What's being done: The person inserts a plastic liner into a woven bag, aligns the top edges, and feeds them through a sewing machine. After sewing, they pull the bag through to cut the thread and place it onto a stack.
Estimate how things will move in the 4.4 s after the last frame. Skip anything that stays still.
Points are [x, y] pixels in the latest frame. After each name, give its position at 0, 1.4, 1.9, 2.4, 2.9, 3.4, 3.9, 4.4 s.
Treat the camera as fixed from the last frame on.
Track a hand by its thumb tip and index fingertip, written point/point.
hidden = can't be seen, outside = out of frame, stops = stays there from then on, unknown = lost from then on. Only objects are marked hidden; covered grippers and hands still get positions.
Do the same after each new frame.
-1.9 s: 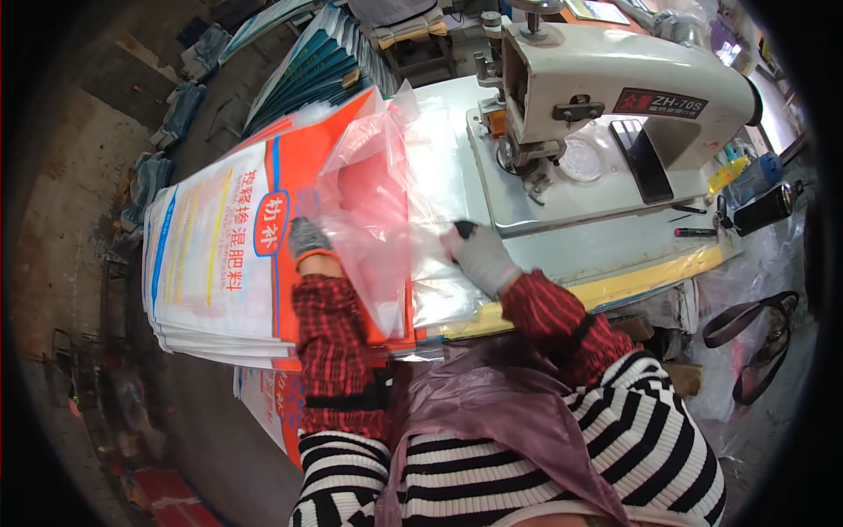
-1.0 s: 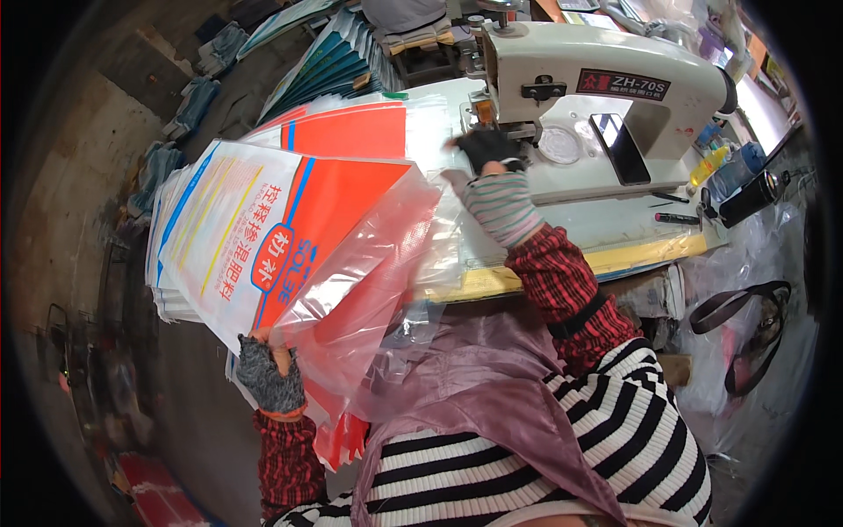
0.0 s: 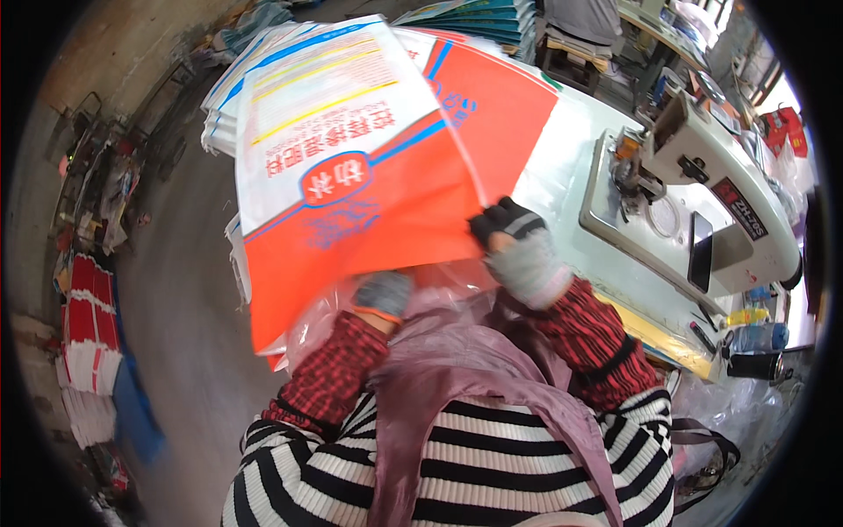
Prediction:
orange and white woven bag: [345, 178] [520, 151] [528, 134] [535, 139] [522, 135] [510, 139] [547, 157] [564, 161]
clear plastic liner: [402, 296] [568, 270] [551, 244] [568, 219] [571, 206] [567, 216] [592, 238] [612, 211]
left hand: [418, 279]/[419, 264] [601, 149]/[593, 149] [530, 147]/[523, 145] [529, 257]/[531, 238] [552, 297]/[560, 287] [478, 274]/[484, 261] [565, 329]/[565, 312] [560, 332]/[552, 328]
right hand: [491, 237]/[485, 226] [560, 364]/[561, 356] [574, 312]/[576, 313] [596, 253]/[596, 251] [575, 267]/[577, 266] [580, 268]/[581, 265] [577, 270]/[574, 269] [573, 262]/[578, 252]

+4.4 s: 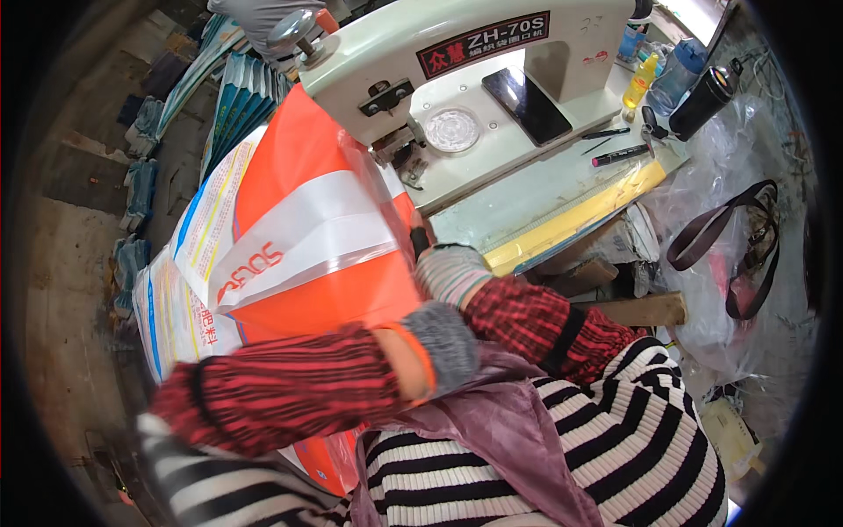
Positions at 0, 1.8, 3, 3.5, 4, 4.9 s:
orange and white woven bag: [303, 237] [270, 263] [268, 275] [271, 272] [266, 256] [222, 232]
clear plastic liner: [385, 204] [373, 241] [382, 245] [386, 240] [391, 232] hidden
left hand: [434, 363]/[430, 362] [376, 295]/[380, 296] [401, 281]/[394, 278] [426, 298]/[425, 280] [452, 304]/[451, 296] [401, 266]/[392, 249]
right hand: [413, 269]/[413, 250] [408, 268]/[419, 263] [457, 327]/[429, 322] [429, 277]/[426, 262] [426, 285]/[432, 275] [331, 194]/[336, 183]

